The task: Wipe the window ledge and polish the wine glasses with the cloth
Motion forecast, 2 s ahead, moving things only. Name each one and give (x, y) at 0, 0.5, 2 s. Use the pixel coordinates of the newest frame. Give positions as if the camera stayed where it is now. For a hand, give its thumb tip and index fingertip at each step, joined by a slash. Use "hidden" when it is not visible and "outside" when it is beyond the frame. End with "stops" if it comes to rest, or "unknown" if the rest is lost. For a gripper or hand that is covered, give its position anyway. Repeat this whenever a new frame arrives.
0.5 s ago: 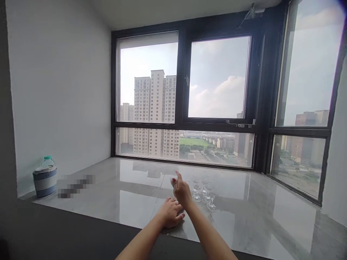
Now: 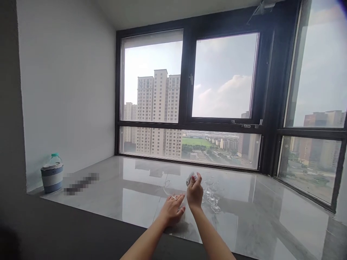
small white cloth: (191, 178) hidden (247, 212)
clear wine glass: (170, 191) (164, 191) (201, 190)
left hand: (184, 209)/(185, 196) (179, 209)/(181, 190) (209, 212)/(206, 203)

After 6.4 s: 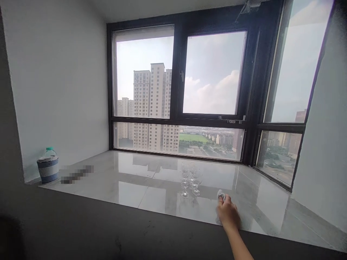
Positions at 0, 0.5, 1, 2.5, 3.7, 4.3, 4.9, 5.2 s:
clear wine glass: (185, 186) (185, 186) (185, 186) (144, 171) hidden (140, 164) stops

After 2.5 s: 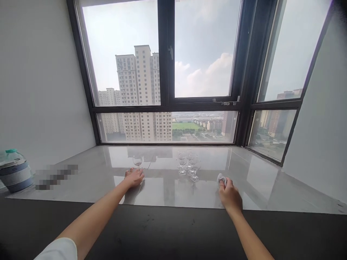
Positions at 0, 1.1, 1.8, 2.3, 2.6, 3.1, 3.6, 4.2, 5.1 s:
clear wine glass: (138, 164) hidden (131, 157) (132, 158) (132, 158) (132, 158) (132, 158) (132, 158) hidden
clear wine glass: (182, 165) (182, 165) (182, 165) (182, 165) (182, 162) (173, 166) (134, 168) (131, 166) (131, 167)

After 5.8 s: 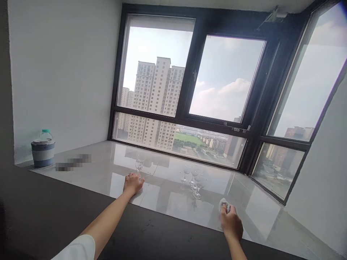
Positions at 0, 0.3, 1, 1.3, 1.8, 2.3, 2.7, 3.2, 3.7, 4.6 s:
clear wine glass: (197, 188) (197, 188) (197, 188) (197, 188) (197, 188) (197, 188) (197, 188) (197, 188) (198, 186) (150, 180)
left hand: (143, 178)/(140, 179) (143, 178)/(140, 179) (143, 178)/(140, 179) (143, 178)/(140, 179) (143, 178)/(140, 179) (144, 179)/(139, 175) (144, 178)/(139, 177) (148, 179)/(148, 179) (207, 205)/(203, 198) (154, 193)/(151, 193)

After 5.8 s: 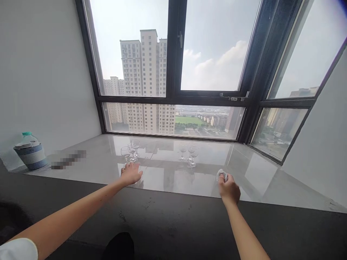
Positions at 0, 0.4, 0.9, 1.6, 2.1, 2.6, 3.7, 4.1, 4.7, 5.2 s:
clear wine glass: (192, 156) (192, 156) (191, 156) (153, 152) (146, 150) (143, 149) stops
clear wine glass: (182, 152) (182, 152) (182, 152) (182, 152) (182, 152) (182, 152) (177, 152) (158, 155) (142, 155) (139, 154)
left hand: (142, 171)/(139, 165) (185, 175)/(186, 170) (195, 168)/(196, 166) (159, 163)/(158, 161) (152, 159)/(149, 156) (155, 158)/(150, 157) (184, 163)/(179, 160) (165, 165)/(161, 161) (149, 164)/(145, 159) (166, 170)/(164, 166)

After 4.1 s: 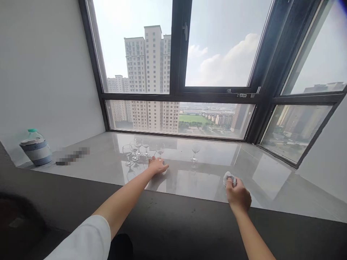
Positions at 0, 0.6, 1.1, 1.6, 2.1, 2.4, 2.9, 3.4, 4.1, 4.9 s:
small white cloth: (229, 179) (229, 178) (229, 178) (229, 177) (229, 177) (228, 178) (228, 178) (228, 179) (228, 179) (173, 148)
clear wine glass: (160, 153) (145, 153) (141, 152) stops
clear wine glass: (195, 152) (195, 152) (195, 152) (195, 151) (192, 152) (172, 159) (148, 158) (141, 157) (148, 157) (142, 157)
left hand: (168, 164)/(164, 160) (152, 163)/(148, 158) (169, 169)/(167, 165) (202, 165)/(198, 159) (198, 165)/(194, 164) (177, 172)/(176, 172) (152, 170)/(151, 171) (141, 168)/(142, 166) (151, 167)/(149, 170) (163, 175)/(164, 176)
right hand: (230, 178)/(232, 179) (230, 178)/(231, 179) (229, 178)/(232, 178) (230, 177)/(230, 178) (230, 178)/(230, 179) (229, 178)/(231, 179) (229, 178)/(231, 179) (229, 178)/(231, 178) (229, 178)/(230, 178) (172, 147)/(178, 136)

